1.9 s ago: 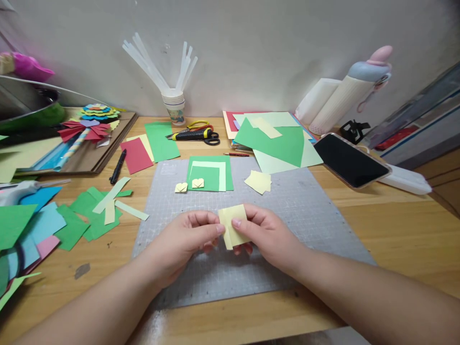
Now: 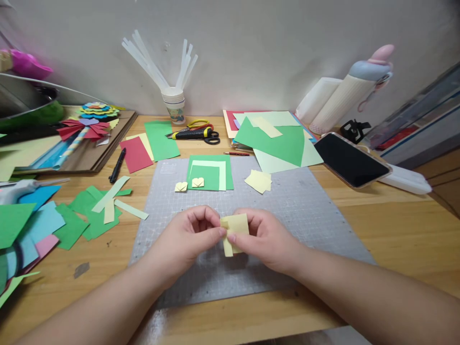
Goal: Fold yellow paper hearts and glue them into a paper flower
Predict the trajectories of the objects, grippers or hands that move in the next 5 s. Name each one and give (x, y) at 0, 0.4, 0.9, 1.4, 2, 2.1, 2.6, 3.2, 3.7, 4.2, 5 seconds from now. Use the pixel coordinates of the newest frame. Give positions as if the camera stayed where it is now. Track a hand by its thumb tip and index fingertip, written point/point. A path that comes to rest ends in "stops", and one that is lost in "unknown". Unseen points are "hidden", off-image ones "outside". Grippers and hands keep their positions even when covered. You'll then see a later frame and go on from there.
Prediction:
pale yellow paper square: (235, 234) (234, 239) (237, 228) (240, 224) (234, 234) (235, 236) (235, 242) (240, 221) (238, 222) (224, 224) (222, 221)
left hand: (232, 229)/(220, 231) (224, 221)/(218, 236) (230, 227)/(224, 241) (232, 233)/(224, 242) (227, 226)/(215, 243) (227, 228)/(214, 245) (223, 225)/(212, 243) (232, 230)/(223, 246) (214, 222)/(220, 228) (206, 218)/(208, 227) (206, 245)/(217, 241)
right hand: (227, 241)/(234, 237) (229, 246)/(233, 243) (227, 229)/(234, 233) (230, 223)/(235, 228) (225, 233)/(229, 236) (225, 239)/(228, 238) (228, 249)/(232, 245) (230, 222)/(234, 226) (231, 224)/(231, 219) (235, 237)/(217, 228) (230, 229)/(231, 234)

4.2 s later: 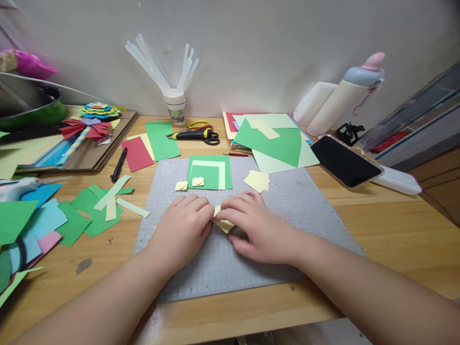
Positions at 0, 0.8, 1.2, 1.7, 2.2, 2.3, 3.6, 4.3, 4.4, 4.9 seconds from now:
left hand: (206, 216)/(209, 224) (206, 242)/(217, 238) (203, 250)/(216, 242) (202, 278)/(223, 236) (207, 277)/(224, 232) (208, 271)/(223, 233) (206, 272)/(227, 232) (205, 253)/(227, 232) (206, 252)/(227, 231) (211, 268)/(226, 238)
right hand: (235, 234)/(217, 225) (229, 226)/(230, 231) (230, 219)/(233, 225) stops

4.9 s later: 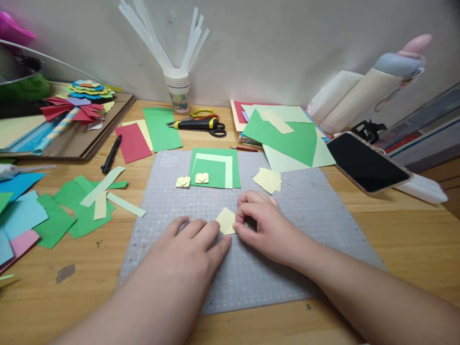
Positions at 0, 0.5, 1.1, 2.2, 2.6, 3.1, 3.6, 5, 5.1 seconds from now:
left hand: (215, 281)/(233, 245) (213, 268)/(231, 249) (211, 265)/(228, 253) (208, 259)/(234, 241) (207, 259)/(233, 239) (205, 250)/(226, 244) (223, 231)/(225, 228) (225, 234)/(226, 243) (224, 237)/(224, 248)
right hand: (239, 223)/(240, 228) (239, 223)/(240, 228) (240, 223)/(241, 228) (242, 218)/(239, 225) (242, 248)/(231, 238) (252, 243)/(248, 250) (238, 236)/(238, 227) (243, 224)/(233, 234) (243, 227)/(234, 238)

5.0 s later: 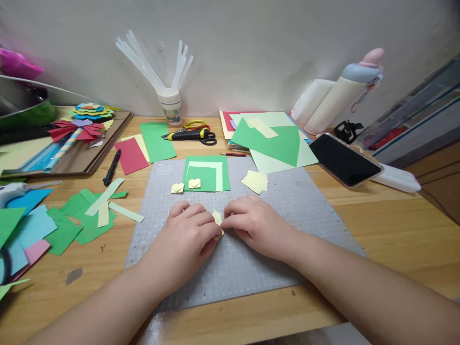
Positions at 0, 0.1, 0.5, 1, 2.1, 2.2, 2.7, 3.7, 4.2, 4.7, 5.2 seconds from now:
left hand: (215, 232)/(217, 240) (215, 235)/(216, 245) (211, 242)/(215, 251) (213, 231)/(211, 238) (212, 228)/(209, 233) (211, 228)/(209, 233) (211, 228)/(209, 234) (202, 230)/(209, 227) (216, 227)/(211, 231) (220, 228)/(219, 211) (216, 227)/(217, 235)
right hand: (232, 222)/(224, 232) (233, 225)/(225, 236) (231, 238)/(224, 247) (234, 237)/(224, 245) (233, 242)/(223, 248) (234, 243)/(223, 249) (234, 246)/(221, 248) (232, 243)/(228, 250) (232, 214)/(231, 217) (226, 230)/(234, 241) (231, 226)/(233, 234)

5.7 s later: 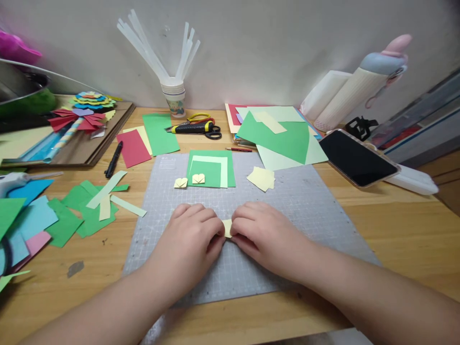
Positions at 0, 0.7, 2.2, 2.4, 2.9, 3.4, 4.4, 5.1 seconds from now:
left hand: (221, 233)/(220, 242) (217, 222)/(216, 235) (221, 224)/(217, 231) (220, 224)/(216, 232) (219, 225)/(229, 228) (202, 224)/(223, 228) (203, 225)/(223, 228) (211, 228)/(223, 229)
right hand: (233, 235)/(238, 241) (236, 223)/(238, 231) (233, 221)/(237, 227) (233, 221)/(238, 228) (233, 220)/(237, 227) (230, 237)/(226, 236) (233, 242)/(226, 241) (241, 217)/(260, 237)

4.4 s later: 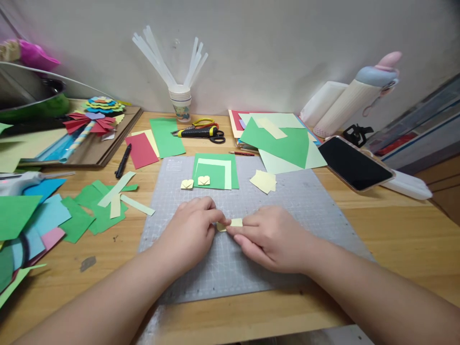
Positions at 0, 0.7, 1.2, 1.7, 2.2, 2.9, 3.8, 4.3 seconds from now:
pale yellow paper square: (231, 224) (231, 225) (232, 223) (236, 228) (235, 233) (234, 228) stops
left hand: (208, 224)/(228, 227) (216, 227)/(228, 228) (230, 224)/(230, 227) (233, 219)/(231, 226) (234, 226)/(232, 232) (235, 220)/(228, 228) stops
right hand: (238, 240)/(231, 240) (245, 217)/(263, 237) (239, 223)/(240, 229) (238, 227)/(245, 236) (240, 235)/(247, 242) (235, 232)/(237, 240) (235, 223)/(235, 229) (233, 227)/(236, 234)

